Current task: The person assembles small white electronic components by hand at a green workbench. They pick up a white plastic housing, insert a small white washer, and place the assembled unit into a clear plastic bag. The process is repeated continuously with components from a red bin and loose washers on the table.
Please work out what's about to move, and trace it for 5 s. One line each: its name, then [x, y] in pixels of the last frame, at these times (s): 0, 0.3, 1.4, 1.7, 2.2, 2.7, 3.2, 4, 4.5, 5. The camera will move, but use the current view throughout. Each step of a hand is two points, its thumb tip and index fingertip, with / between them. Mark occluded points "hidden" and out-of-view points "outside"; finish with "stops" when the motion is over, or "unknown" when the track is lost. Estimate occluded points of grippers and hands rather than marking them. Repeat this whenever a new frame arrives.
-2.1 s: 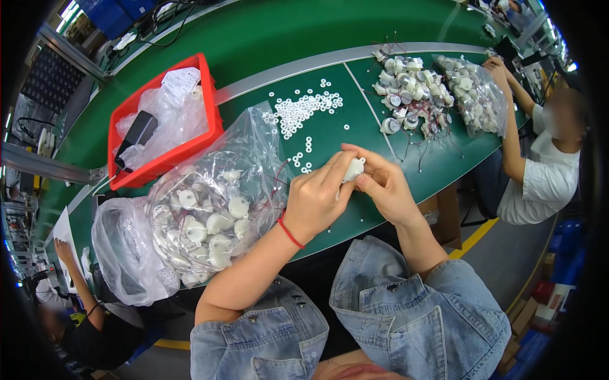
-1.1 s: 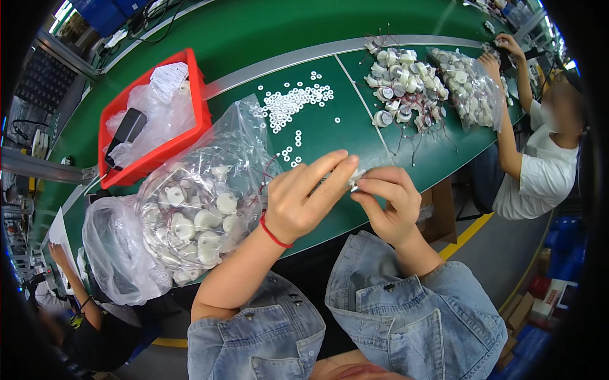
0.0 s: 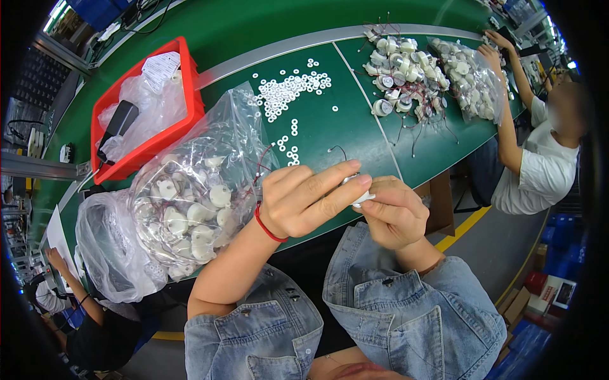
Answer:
white plastic motor housing with wires: [362, 196] [363, 195] [355, 163] [408, 88] [423, 60] hidden hidden hidden hidden hidden
white plastic motor housing with wires: hidden hidden hidden [324, 172] [335, 168] [332, 166] [341, 152] [332, 115] [322, 114] [320, 115]
left hand: [347, 188]/[357, 176] [345, 189]/[358, 177] [346, 173]/[351, 143] [351, 167]/[333, 111] [356, 160]/[360, 144] [306, 134]/[327, 125] [324, 135]/[355, 157] [313, 128]/[340, 138] [363, 168]/[350, 167] [360, 165]/[349, 156]
right hand: [351, 206]/[364, 201] [355, 208]/[369, 188] [357, 170]/[348, 136] [405, 96]/[414, 79] [419, 59]/[428, 49] [328, 178]/[327, 151] [341, 169]/[337, 134] [341, 117]/[336, 112] [321, 115]/[320, 107] [319, 118]/[320, 103]

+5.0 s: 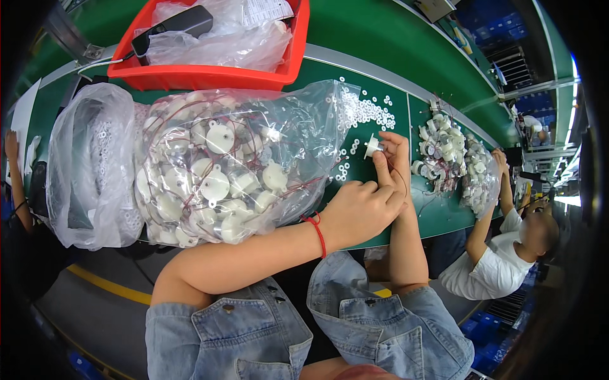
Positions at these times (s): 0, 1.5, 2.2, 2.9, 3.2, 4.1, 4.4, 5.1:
right hand: [374, 149]/[379, 136] [371, 146]/[369, 136] [369, 147]/[372, 141] [370, 149]/[363, 142] [367, 148]/[372, 140] [371, 138]/[376, 139] stops

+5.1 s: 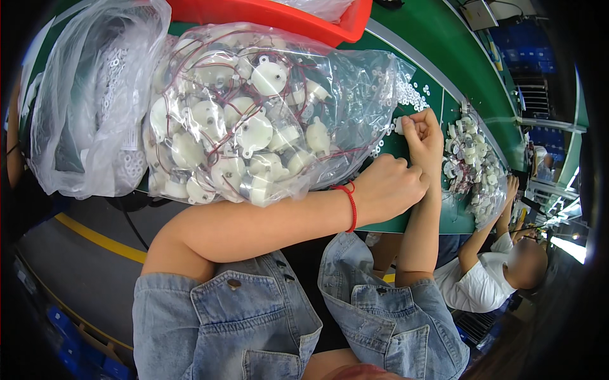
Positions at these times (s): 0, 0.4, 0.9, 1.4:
white plastic motor housing with wires: [400, 125] [400, 124] [396, 121] [418, 123]
left hand: [409, 188]/[407, 184] [409, 192]/[406, 189] [416, 207]/[412, 205] [423, 180]/[414, 174]
right hand: [402, 118]/[410, 126] [401, 120]/[410, 120] [397, 126]/[401, 118] [427, 121]/[424, 124]

